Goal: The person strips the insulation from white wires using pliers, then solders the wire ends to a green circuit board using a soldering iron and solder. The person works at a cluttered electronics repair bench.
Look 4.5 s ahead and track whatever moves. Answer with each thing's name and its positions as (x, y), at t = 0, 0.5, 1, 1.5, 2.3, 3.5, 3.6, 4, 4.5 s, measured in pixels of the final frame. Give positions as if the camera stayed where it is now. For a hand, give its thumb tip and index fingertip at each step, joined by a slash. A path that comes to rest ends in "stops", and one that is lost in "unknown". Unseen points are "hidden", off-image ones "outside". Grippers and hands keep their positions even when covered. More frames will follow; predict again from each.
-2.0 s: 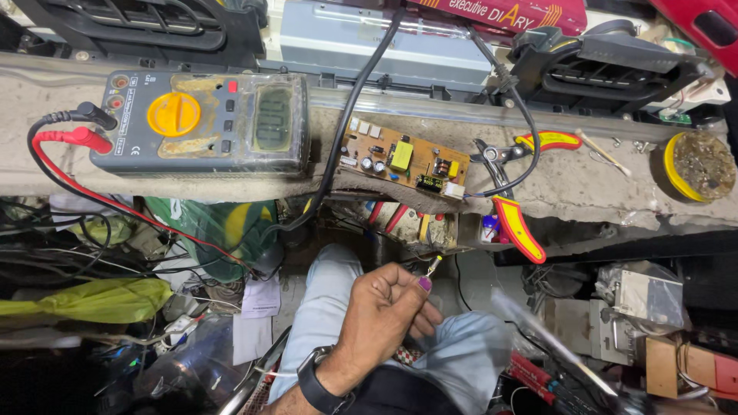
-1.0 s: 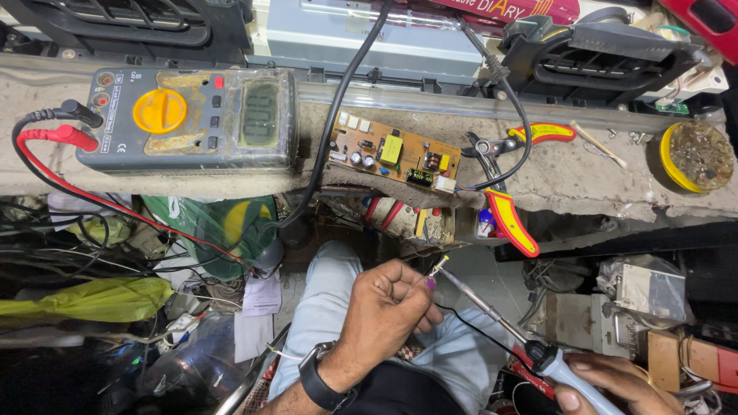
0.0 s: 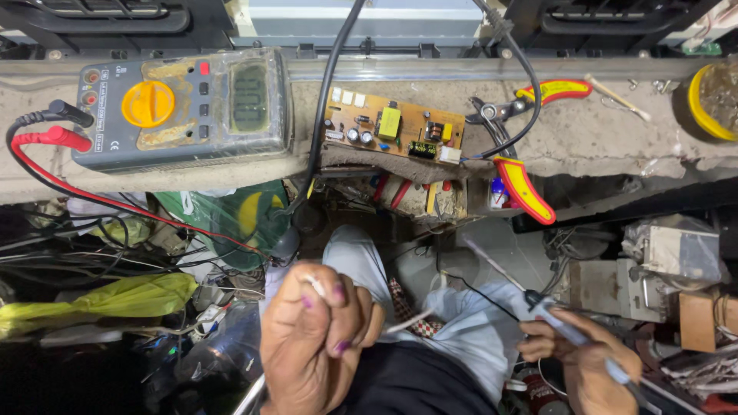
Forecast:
white wire: (398, 327) (351, 409) (374, 388) (386, 353) (374, 384) (356, 373) (358, 372) (359, 318) (361, 316)
soldering iron with pale blue handle: (536, 304) (421, 332) (450, 311) (474, 273) (545, 358) (513, 343) (516, 341) stops
left hand: (304, 299)/(333, 304) (164, 389)/(195, 414) (370, 405)/(371, 353) (414, 333)/(415, 323) (377, 306)/(387, 311) (385, 299)/(395, 310) (385, 300)/(393, 310) stops
right hand: (603, 351)/(557, 311) (435, 369)/(425, 336) (439, 374)/(456, 329) (465, 330)/(485, 292) (585, 366)/(559, 361) (537, 365)/(539, 347) (538, 362)/(538, 344) (539, 355)/(538, 342) (552, 356)/(545, 342)

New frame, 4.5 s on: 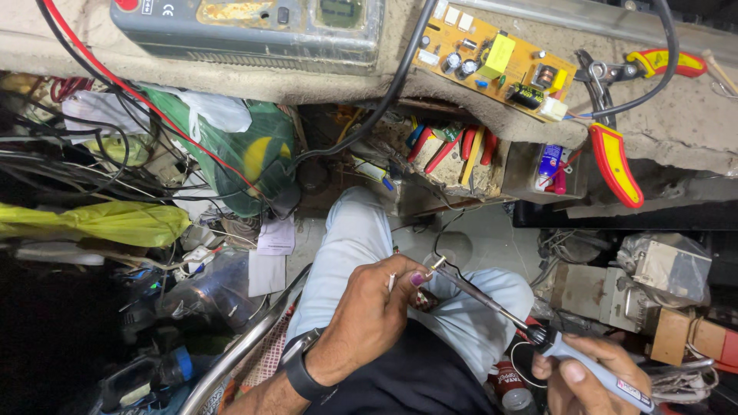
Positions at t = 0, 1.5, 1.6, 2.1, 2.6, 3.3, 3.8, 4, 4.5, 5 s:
white wire: (392, 282) (420, 283) (426, 289) (436, 296) (437, 295) (397, 280) (374, 262) (373, 271) (429, 295) (437, 279)
soldering iron with pale blue handle: (544, 339) (533, 363) (529, 366) (512, 356) (511, 352) (527, 347) outside outside outside outside
left hand: (419, 274)/(428, 277) (428, 271)/(426, 239) (429, 273)/(431, 238) (421, 280)/(436, 233) (422, 281)/(438, 233) (410, 263)/(398, 227) (397, 248)/(388, 224) (406, 258)/(405, 244) (459, 282)/(460, 270) (449, 287)/(455, 274)
right hand: (578, 366)/(572, 350) (553, 403)/(558, 370) (554, 393)/(550, 365) (536, 395)/(538, 370) (520, 384)/(535, 366) (548, 367)/(542, 348) outside outside (630, 247)/(628, 239) (472, 275)/(462, 274)

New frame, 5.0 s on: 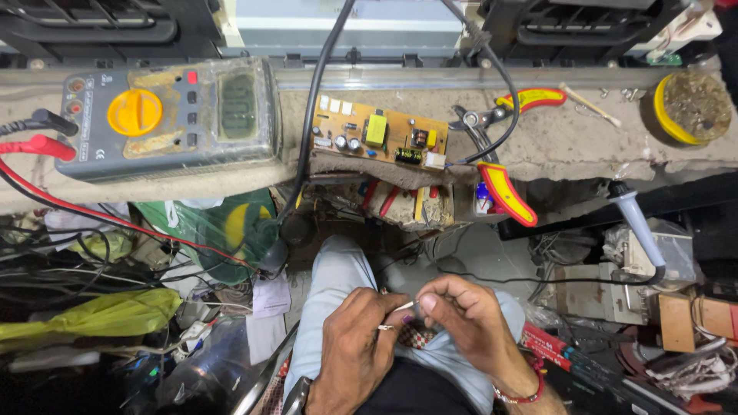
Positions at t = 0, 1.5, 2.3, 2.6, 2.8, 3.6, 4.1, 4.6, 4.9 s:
white wire: (394, 314) (365, 374) (375, 352) (376, 360) (376, 360) (386, 374) (385, 345) (370, 318) (372, 327)
red and yellow pliers: (494, 143) (555, 348) (432, 367) (432, 370) (430, 370) (435, 378) (451, 374) (459, 333) (448, 376)
left hand: (401, 318)/(402, 305) (368, 309)/(374, 309) (393, 325)/(391, 323) (394, 331)/(393, 333) (395, 330)/(394, 332) (399, 343)/(392, 337) (420, 356)/(375, 362) (379, 322)/(382, 304) (379, 327)/(376, 295)
right hand: (427, 303)/(421, 304) (512, 368)/(499, 279) (436, 412)/(409, 324) (432, 409)/(414, 330) (427, 404)/(416, 330) outside/(404, 346) (444, 413)/(429, 336) (451, 368)/(449, 278) outside/(416, 330)

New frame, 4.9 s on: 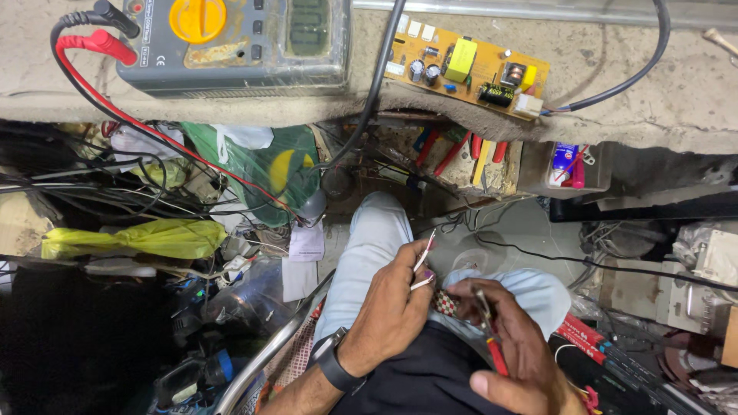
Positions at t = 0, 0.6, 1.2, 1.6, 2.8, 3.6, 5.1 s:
white wire: (419, 274) (425, 280) (399, 286) (420, 294) (436, 298) (426, 295) (414, 298)
red and yellow pliers: (492, 340) (460, 353) (463, 352) (464, 353) (466, 343) (475, 347) (478, 350)
left hand: (426, 276)/(428, 243) (421, 295)/(414, 231) (431, 304)/(428, 284) (436, 304)/(434, 299) (435, 300)/(436, 288) (464, 332)/(418, 315) (435, 291)/(438, 282)
right hand: (482, 382)/(465, 286) (448, 386)/(451, 300) (452, 387)/(449, 308) (453, 388)/(449, 307) (458, 382)/(445, 295) (473, 388)/(444, 315) (473, 391)/(451, 282)

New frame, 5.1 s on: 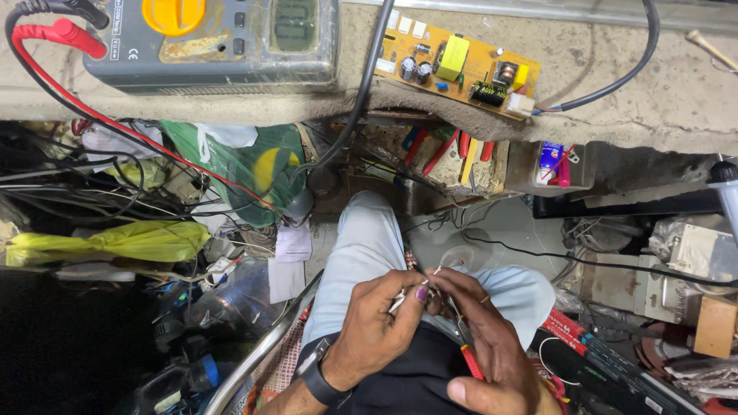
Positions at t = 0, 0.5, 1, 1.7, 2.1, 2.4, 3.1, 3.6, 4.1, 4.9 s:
white wire: (400, 300) (400, 291) (396, 298) (382, 280) (398, 273) (405, 272) (412, 277) (409, 271) (420, 277) (415, 270)
red and yellow pliers: (466, 348) (462, 344) (457, 346) (449, 350) (460, 347) (451, 349) (456, 347) (459, 348) (470, 339) (451, 309)
left hand: (420, 291)/(424, 282) (413, 283)/(415, 273) (413, 289)/(415, 283) (410, 273)/(415, 271) (414, 269)/(408, 265) (414, 273)/(405, 266) (415, 283)/(405, 277) (403, 279)/(400, 272) (414, 286)/(409, 282) (411, 276)/(412, 266)
right hand: (461, 390)/(437, 281) (454, 382)/(440, 276) (453, 385)/(428, 281) (433, 382)/(431, 280) (438, 368)/(446, 269) (425, 370)/(434, 268) (441, 376)/(432, 271) (442, 384)/(432, 276) (457, 368)/(450, 276) (449, 308)/(444, 258)

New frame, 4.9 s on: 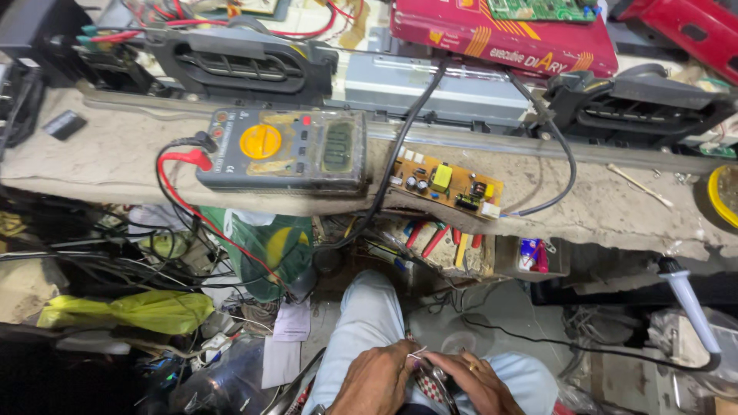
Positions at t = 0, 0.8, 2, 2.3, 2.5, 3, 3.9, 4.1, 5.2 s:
white wire: (415, 354) (373, 351) (396, 371) (409, 387) (411, 392) (414, 397) (406, 399) (402, 393) hidden
round yellow flux tin: (725, 194) hidden (506, 342) (481, 353) (476, 359) (466, 367) (503, 363) (558, 361) (737, 211)
left hand: (412, 359)/(413, 351) (371, 354)/(382, 362) (416, 358)/(411, 349) (428, 372)/(426, 360) (431, 374)/(426, 366) (431, 381)/(423, 375) (424, 387)/(422, 376) (417, 386)/(416, 376) unknown
right hand: (445, 396)/(440, 347) (431, 213)/(431, 186) (475, 362)/(554, 323) (450, 373)/(511, 330) (447, 377)/(502, 337) (439, 383)/(489, 348) (467, 378)/(535, 345) (513, 371)/(604, 351) (598, 333)/(599, 319)

